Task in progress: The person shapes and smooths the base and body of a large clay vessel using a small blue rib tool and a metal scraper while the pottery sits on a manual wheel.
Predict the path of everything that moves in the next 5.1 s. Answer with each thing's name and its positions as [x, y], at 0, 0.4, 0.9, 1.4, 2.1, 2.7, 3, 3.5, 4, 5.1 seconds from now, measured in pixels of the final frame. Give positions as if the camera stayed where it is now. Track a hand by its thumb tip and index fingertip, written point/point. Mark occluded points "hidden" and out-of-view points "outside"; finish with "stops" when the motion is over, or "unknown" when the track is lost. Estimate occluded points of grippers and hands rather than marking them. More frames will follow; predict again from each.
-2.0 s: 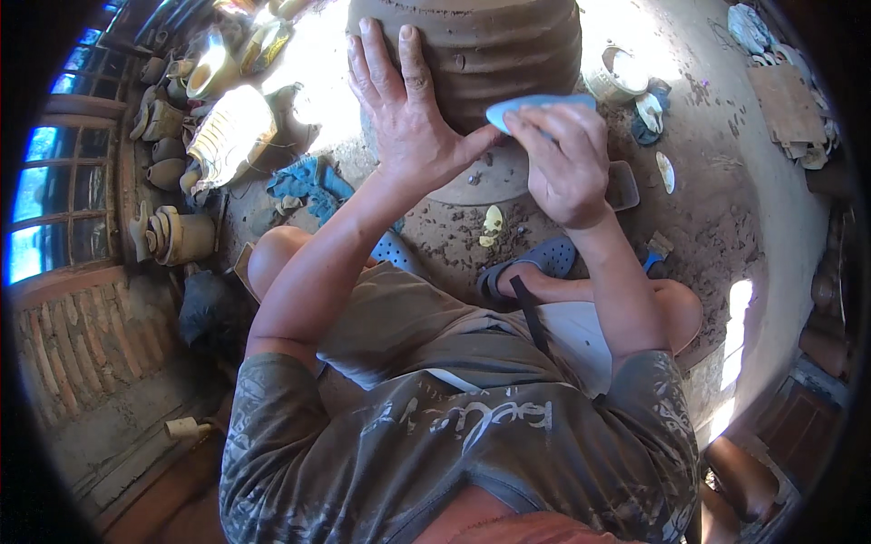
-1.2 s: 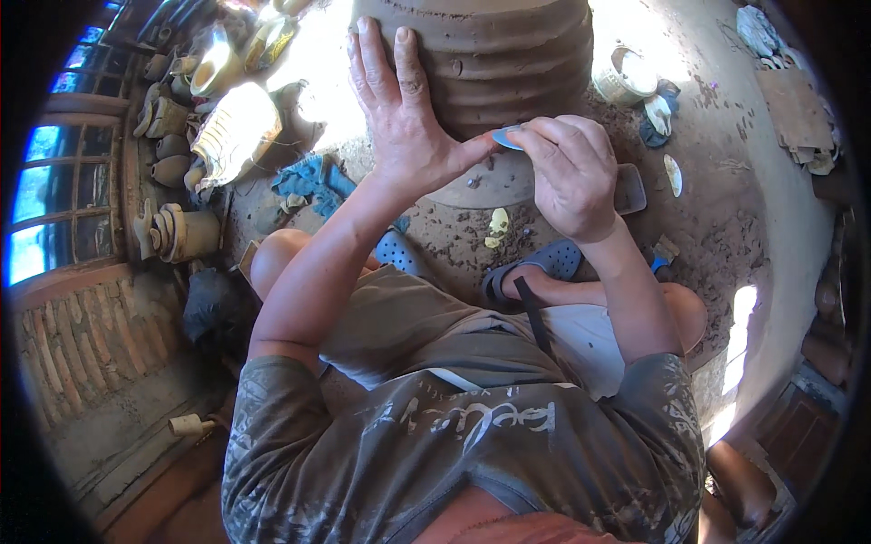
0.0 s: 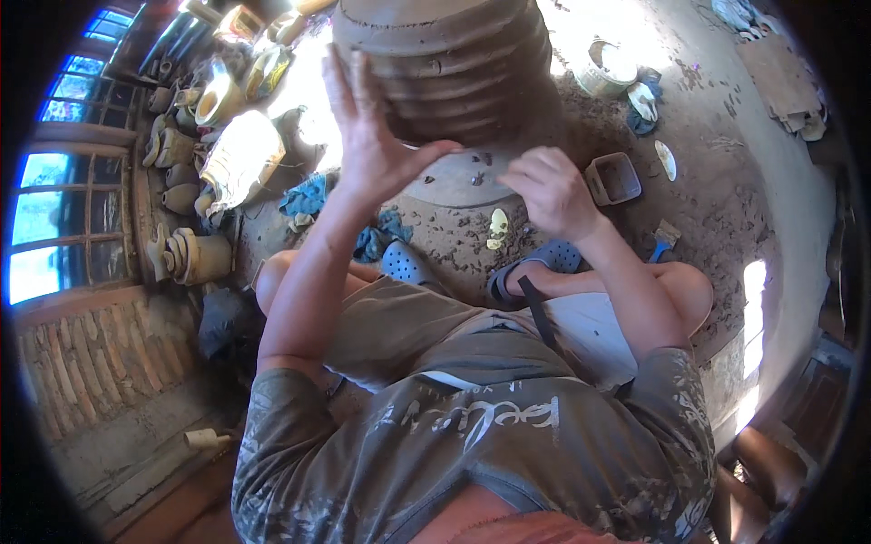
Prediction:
blue pottery rib tool: [515, 118] [526, 113] [541, 145] [478, 215] [526, 163] [509, 174] [489, 198] [528, 175] [587, 151] [473, 132]
left hand: [458, 153]/[356, 49] [451, 146]/[342, 43] [464, 151]/[352, 48] [457, 143]/[339, 43] [460, 133]/[341, 35] [468, 141]/[365, 44] [448, 136]/[363, 35] [512, 156]/[507, 152] [465, 118]/[357, 35] [481, 137]/[357, 65]
right hand: [528, 180]/[508, 168] [518, 143]/[502, 128] [539, 141]/[530, 118] [471, 185]/[502, 105] [516, 148]/[534, 81] [503, 162]/[518, 95] [483, 183]/[469, 119] [526, 150]/[515, 135] [587, 144]/[587, 113] [488, 151]/[472, 138]

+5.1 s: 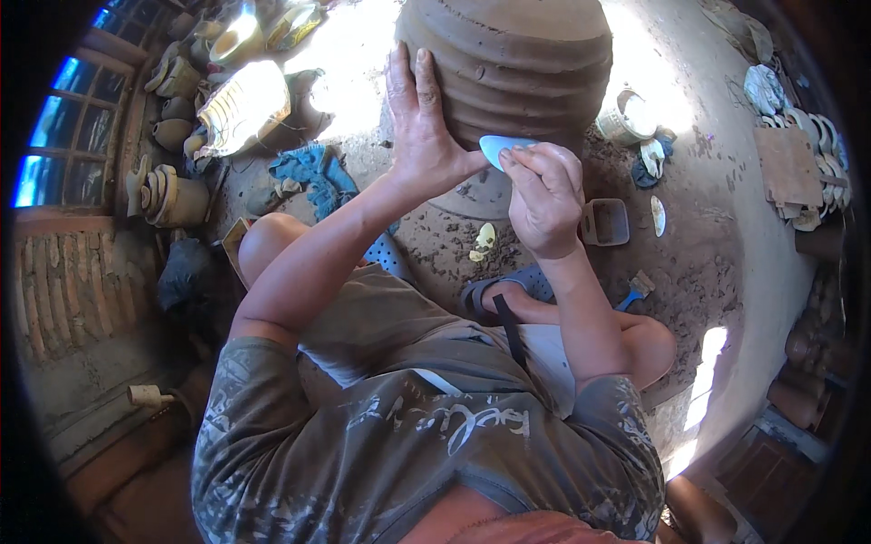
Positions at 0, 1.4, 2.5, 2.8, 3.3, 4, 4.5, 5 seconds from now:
blue pottery rib tool: [506, 148] [521, 160] [527, 179] [537, 163] [525, 164] stops
right hand: [514, 171]/[505, 154] [516, 183]/[509, 167] [532, 198]/[529, 186] [526, 185]/[527, 175] [523, 185]/[520, 176] [523, 180]/[523, 172] [522, 184]/[522, 180] [517, 179]/[519, 175]

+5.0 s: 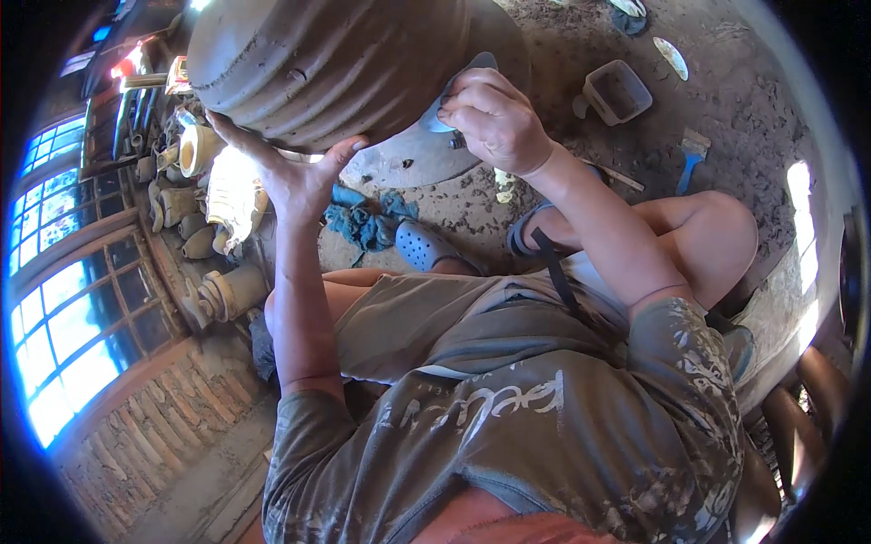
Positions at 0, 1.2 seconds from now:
blue pottery rib tool: [449, 98] [440, 114]
left hand: [376, 146]/[206, 118] [361, 135]/[205, 111]
right hand: [455, 121]/[446, 118] [452, 87]/[451, 86]

